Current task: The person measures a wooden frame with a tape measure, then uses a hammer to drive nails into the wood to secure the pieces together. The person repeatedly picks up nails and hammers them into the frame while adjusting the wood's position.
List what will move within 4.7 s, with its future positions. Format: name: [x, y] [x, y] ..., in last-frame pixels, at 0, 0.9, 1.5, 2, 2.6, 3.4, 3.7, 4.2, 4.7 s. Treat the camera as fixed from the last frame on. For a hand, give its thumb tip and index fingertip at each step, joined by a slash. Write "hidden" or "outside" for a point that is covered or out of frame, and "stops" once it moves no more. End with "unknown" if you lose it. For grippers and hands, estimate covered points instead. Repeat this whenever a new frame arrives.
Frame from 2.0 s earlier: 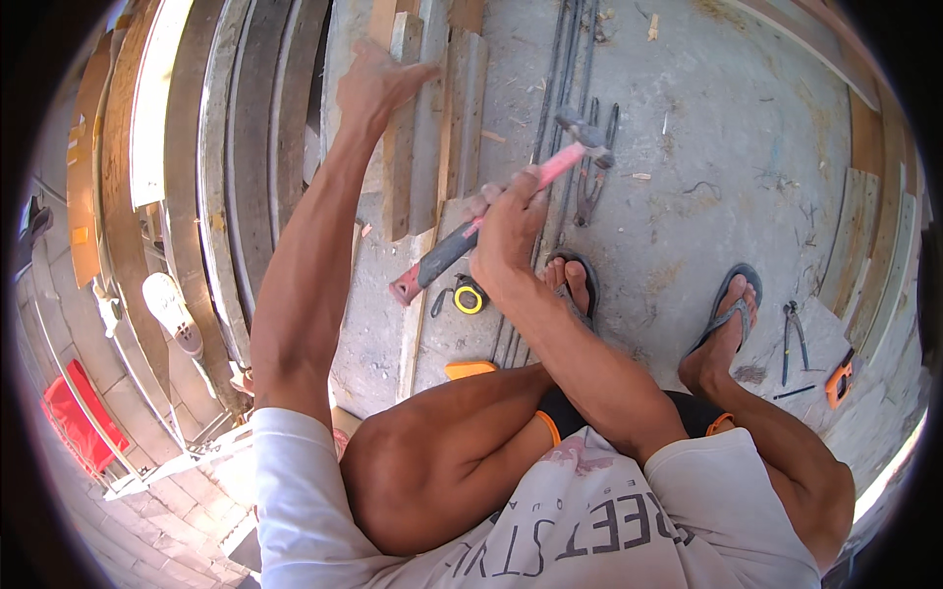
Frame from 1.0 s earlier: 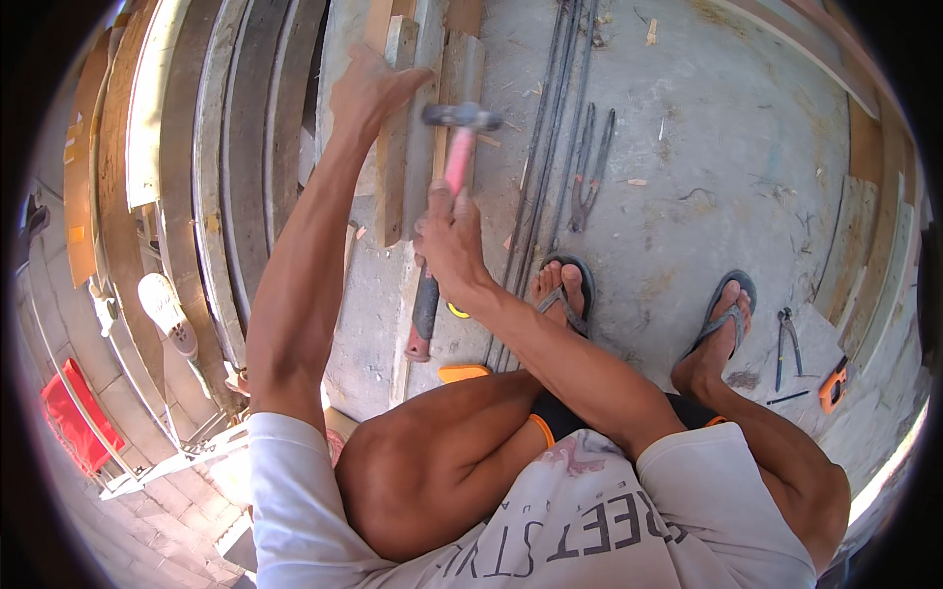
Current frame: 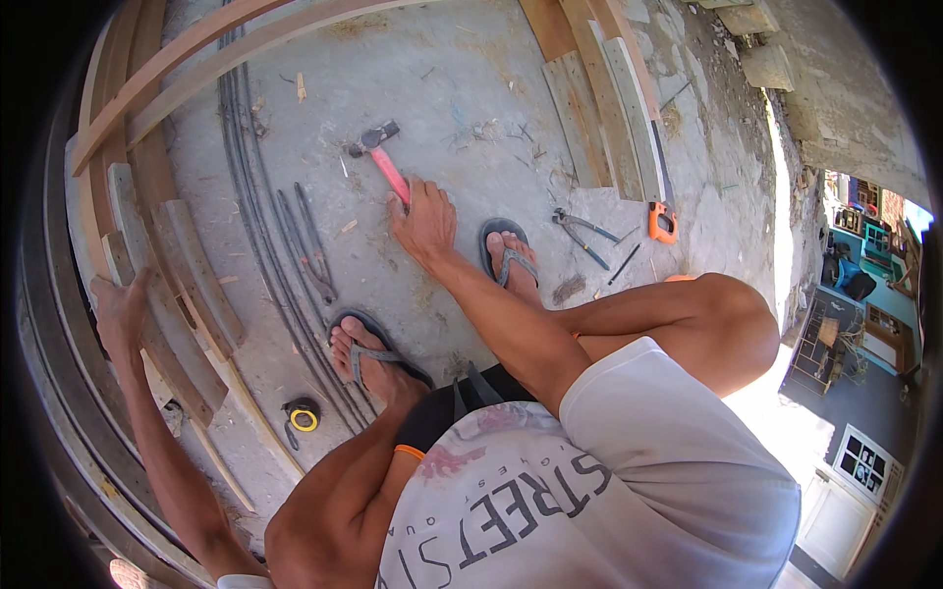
hammer with pink and black handle: [410, 199] [409, 199] [409, 199] [409, 199] [403, 192] [278, 253] [281, 232] [248, 229] [245, 222]
small metal nail: hidden [542, 160] [480, 193] hidden hidden [191, 213] [190, 188] [185, 193] [180, 191]
left hand: [143, 271]/[109, 282] [344, 268]/[337, 249] [324, 262]/[329, 258] [333, 253]/[339, 248] [286, 244]/[296, 245] [149, 210]/[155, 211] [144, 185]/[150, 188] [142, 193]/[155, 200] [141, 192]/[157, 199]
right hand: [404, 194]/[417, 179] [542, 161]/[551, 170] [463, 187]/[467, 182] [439, 187]/[444, 177] [373, 195]/[399, 167] [268, 250]/[275, 265] [264, 231]/[268, 251] [226, 213]/[227, 243] [220, 208]/[220, 237]

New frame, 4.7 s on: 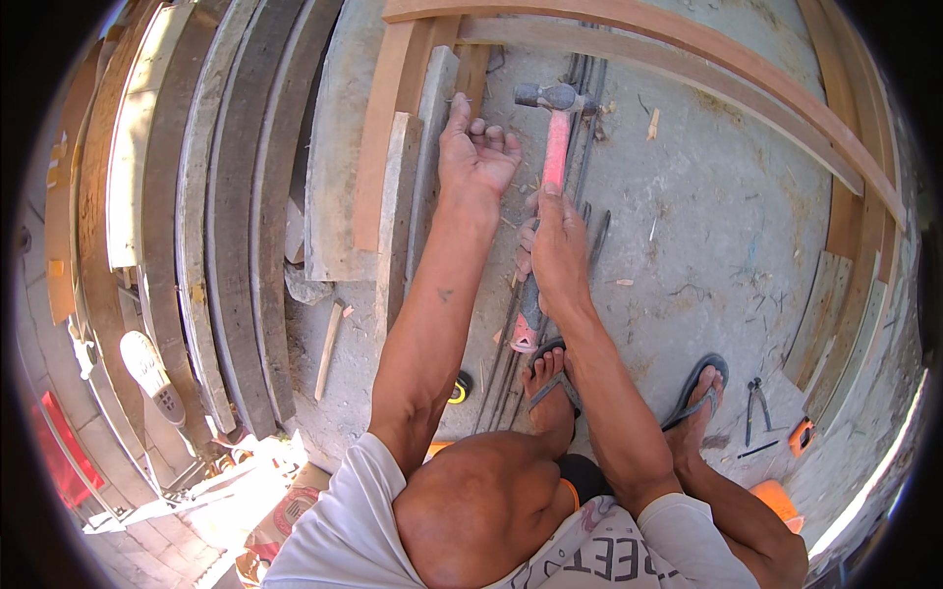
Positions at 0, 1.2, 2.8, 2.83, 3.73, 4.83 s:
hammer with pink and black handle: [547, 209] [509, 204] [453, 211] [459, 209] [639, 250] [648, 254]
left hand: [454, 95]/[468, 116] [428, 184]/[348, 127] [422, 180]/[345, 130] [422, 179]/[345, 130] [401, 145]/[317, 110] [525, 221]/[530, 219]
right hand: [549, 189]/[524, 209] [527, 178]/[504, 201] [466, 181]/[454, 203] [463, 182]/[451, 205] [758, 329]/[766, 327] [629, 272]/[663, 264]

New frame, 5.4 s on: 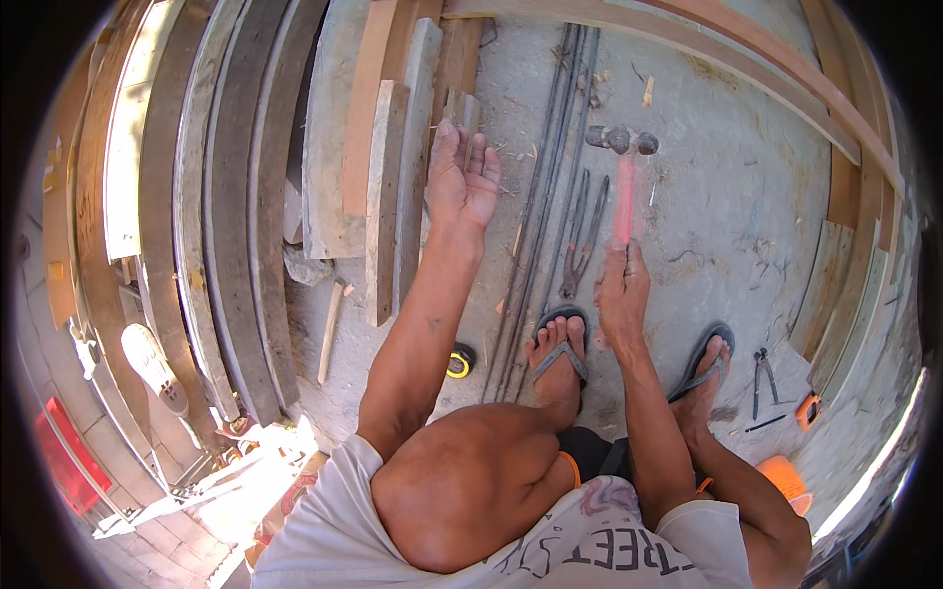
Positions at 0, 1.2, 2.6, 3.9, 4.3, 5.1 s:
hammer with pink and black handle: [622, 236] [536, 228] [504, 236] [549, 224] [472, 232] [688, 211]
left hand: [445, 129]/[450, 128] [434, 126]/[442, 134] [348, 138]/[366, 182] [341, 146]/[363, 182] [339, 142]/[366, 182] [341, 177]/[342, 176]
right hand: [615, 243]/[606, 256] [521, 228]/[499, 257] [529, 221]/[504, 241] [546, 213]/[516, 227] [466, 220]/[454, 241] [688, 227]/[705, 213]

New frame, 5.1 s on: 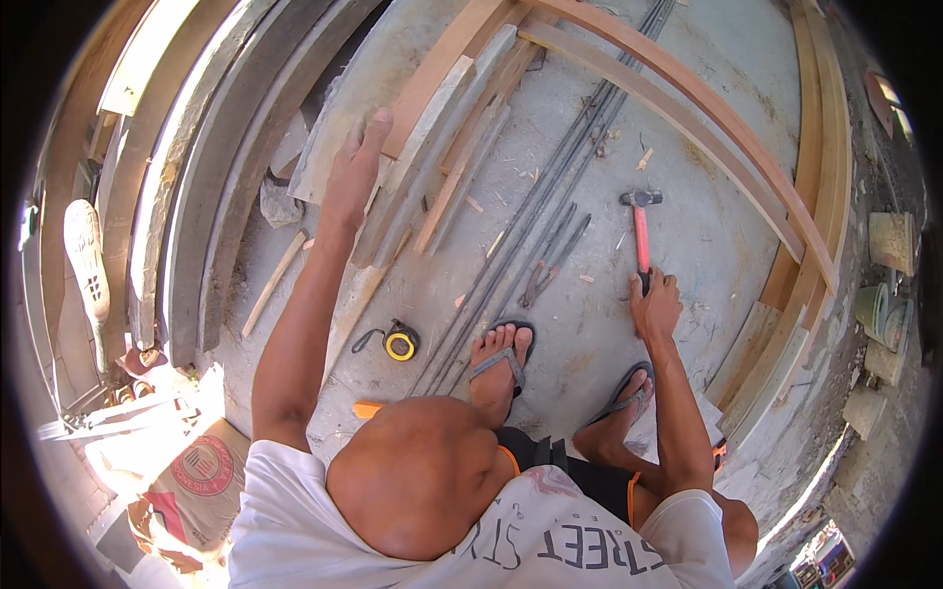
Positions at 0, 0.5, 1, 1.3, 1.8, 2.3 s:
left hand: [384, 125]/[363, 130] [413, 235]/[393, 215] [393, 234]/[367, 211] [392, 208]/[377, 188] [348, 194]/[326, 182] [357, 191]/[329, 188]
right hand: [639, 276]/[656, 268] [746, 353]/[753, 336] [663, 403]/[664, 396] [668, 389]/[672, 383] [720, 402]/[729, 397] [750, 373]/[774, 374]

